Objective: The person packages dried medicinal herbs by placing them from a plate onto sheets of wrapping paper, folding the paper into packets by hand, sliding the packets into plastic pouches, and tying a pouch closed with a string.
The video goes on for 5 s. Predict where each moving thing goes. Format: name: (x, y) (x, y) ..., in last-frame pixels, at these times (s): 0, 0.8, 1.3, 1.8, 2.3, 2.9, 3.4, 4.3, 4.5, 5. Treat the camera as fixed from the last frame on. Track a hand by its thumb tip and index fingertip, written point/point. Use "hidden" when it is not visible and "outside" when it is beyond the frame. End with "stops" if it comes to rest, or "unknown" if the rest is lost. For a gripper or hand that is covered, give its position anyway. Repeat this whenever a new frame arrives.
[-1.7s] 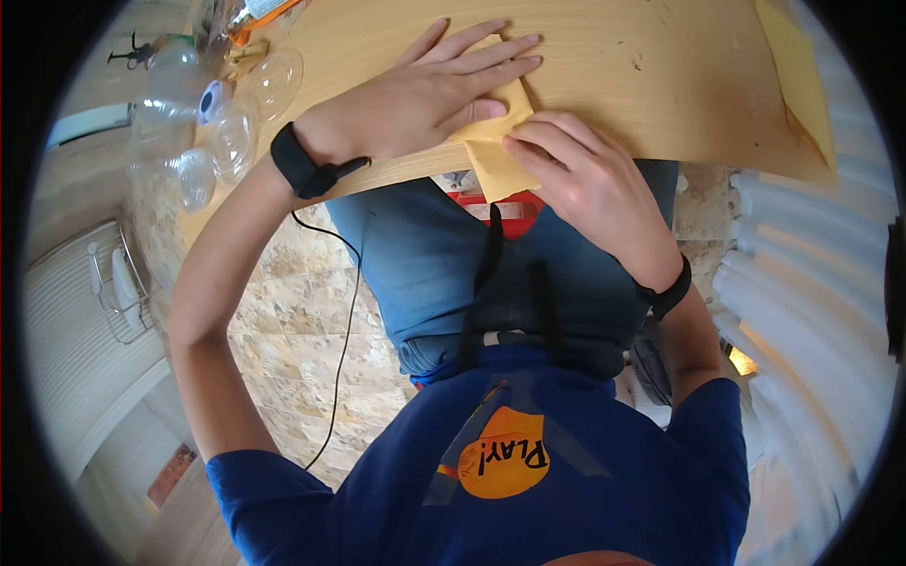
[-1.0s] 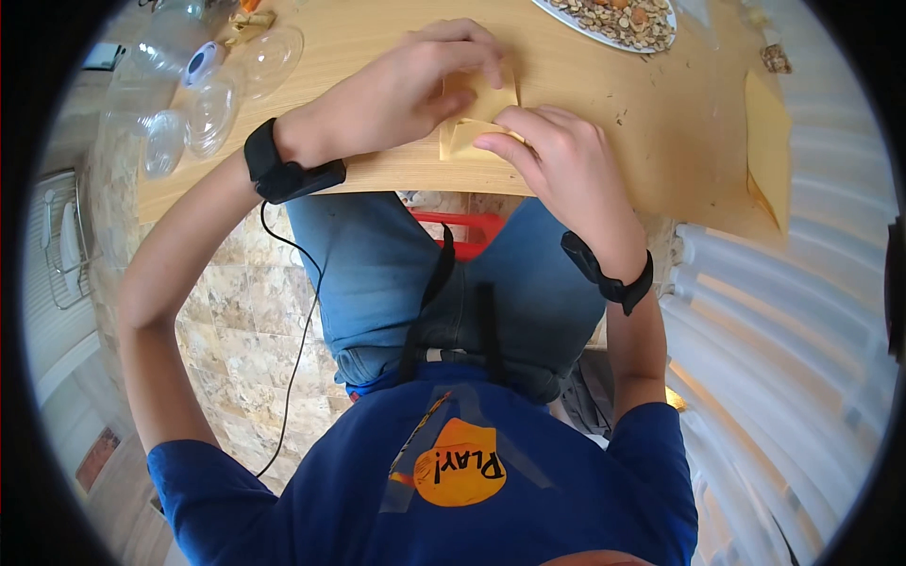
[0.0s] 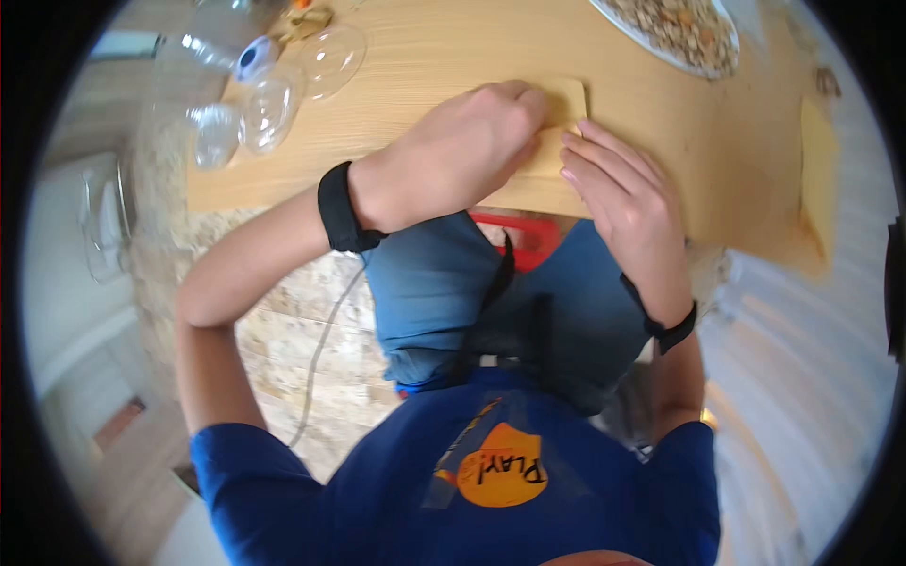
folded yellow paper packet: (556, 125) (538, 107) (562, 159) (555, 217) (564, 192) (563, 81) outside outside outside outside
left hand: (530, 140)/(529, 123) (569, 253)/(541, 136) (526, 237)/(554, 196) (523, 226)/(575, 164) (528, 184)/(563, 131) (539, 91)/(576, 73) outside outside outside outside
right hand: (582, 177)/(577, 160) (565, 189)/(559, 147) (587, 244)/(589, 228) (563, 257)/(550, 242) (566, 230)/(574, 191) (605, 171)/(627, 145) (773, 43)/(776, 46) (741, 25)/(741, 20) (749, 26)/(750, 30) unknown

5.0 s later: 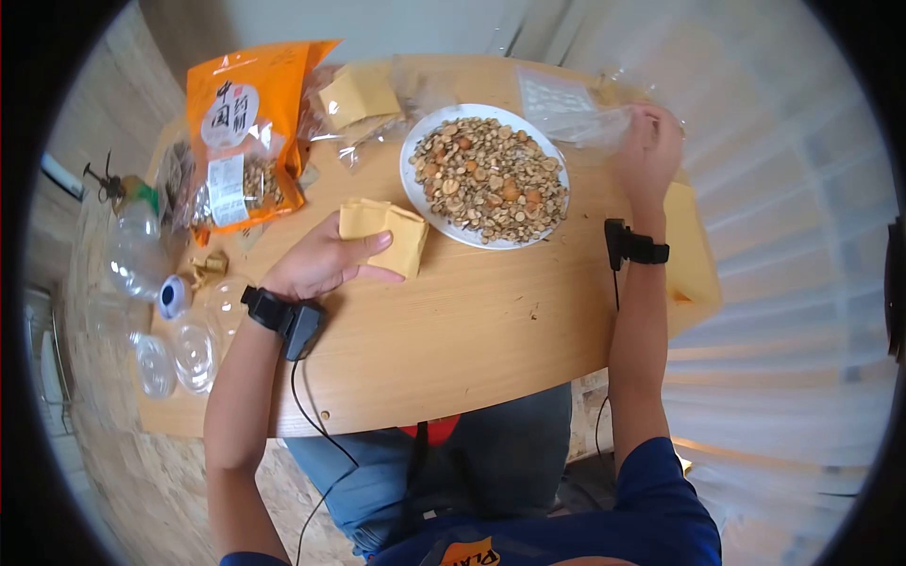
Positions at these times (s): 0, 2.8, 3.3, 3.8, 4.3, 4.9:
folded yellow paper packet: (384, 235) hidden (374, 232) (333, 207) (289, 181) (361, 223)
clear printed plastic pouch: (592, 130) (364, 337) (390, 316) stops
clear printed plastic pouch: (597, 126) (372, 280) (351, 294) (360, 281) (555, 107) (588, 118)
left hand: (388, 236)/(400, 215) (356, 207)/(374, 186) (354, 207)/(372, 187) (289, 171)/(312, 149) (281, 181)/(314, 162) (362, 223)/(376, 203)
right hand: (627, 111)/(633, 109) (395, 352)/(355, 337) (389, 322)/(362, 310) (378, 263)/(380, 256) (584, 56)/(574, 60) (608, 99)/(607, 89)

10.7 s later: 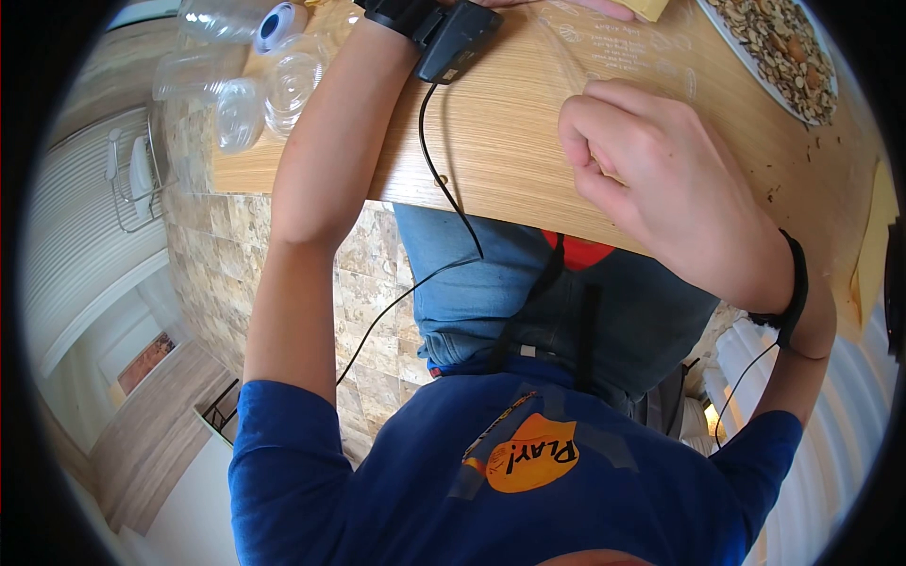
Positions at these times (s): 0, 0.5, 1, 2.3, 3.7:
clear printed plastic pouch: (626, 71) (626, 70) (625, 66) (624, 64) (622, 48)
right hand: (599, 161)/(610, 152) (600, 155)/(612, 148) (606, 156)/(602, 136) (598, 153)/(590, 142) (606, 143)/(574, 113)

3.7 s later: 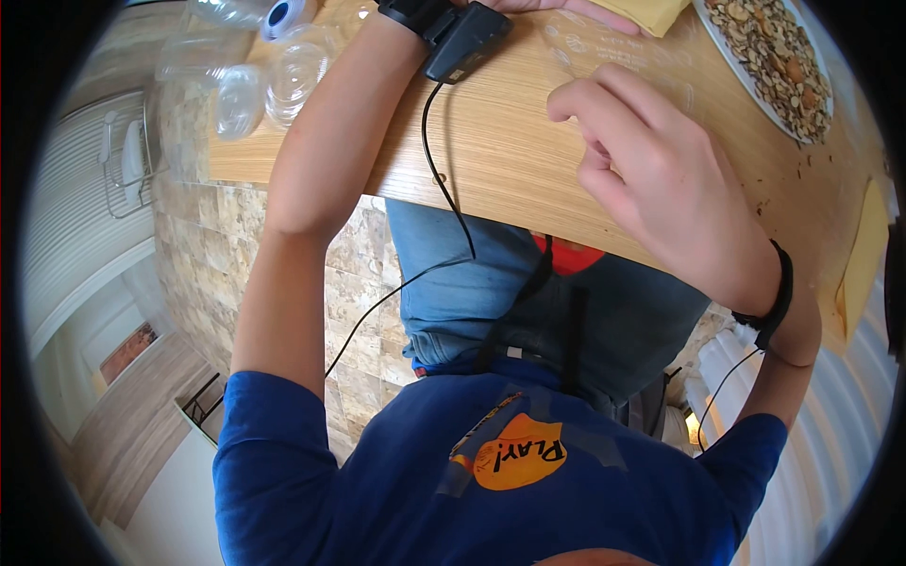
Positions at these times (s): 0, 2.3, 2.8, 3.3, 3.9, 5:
folded yellow paper packet: (646, 11) hidden hidden (654, 28) outside outside
clear printed plastic pouch: (623, 59) hidden hidden (611, 107) stops

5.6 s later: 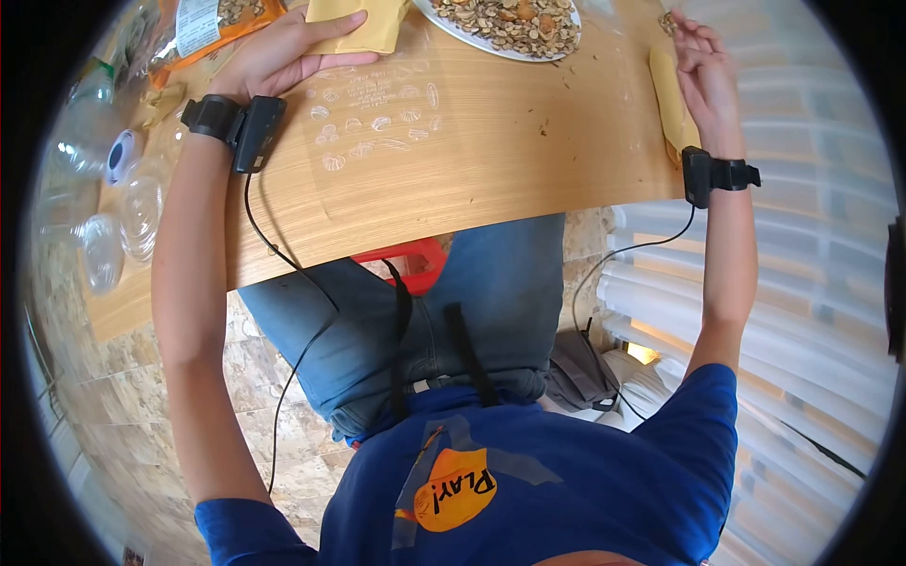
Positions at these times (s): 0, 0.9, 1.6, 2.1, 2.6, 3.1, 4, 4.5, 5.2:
folded yellow paper packet: (357, 20) (360, 23) (360, 54) (361, 95) (370, 225) (361, 240) (271, 276) (297, 206) (296, 187)
clear printed plastic pouch: (377, 120) (377, 120) (375, 107) (371, 100) (368, 92) (352, 92) (346, 93) (370, 85) (346, 87)
left hand: (359, 23)/(372, 19) (363, 15)/(380, 9) outside (362, 103)/(366, 68) (374, 226)/(368, 192) (365, 246)/(369, 208) (284, 283)/(284, 248) (295, 204)/(319, 178) (300, 191)/(303, 156)
right hand: (690, 47)/(695, 27) (666, 86)/(669, 99) (410, 166)/(386, 129) (406, 129)/(389, 103) (396, 120)/(391, 109) (425, 137)/(398, 131) (384, 148)/(356, 134) (380, 158)/(349, 134) (370, 154)/(355, 122)

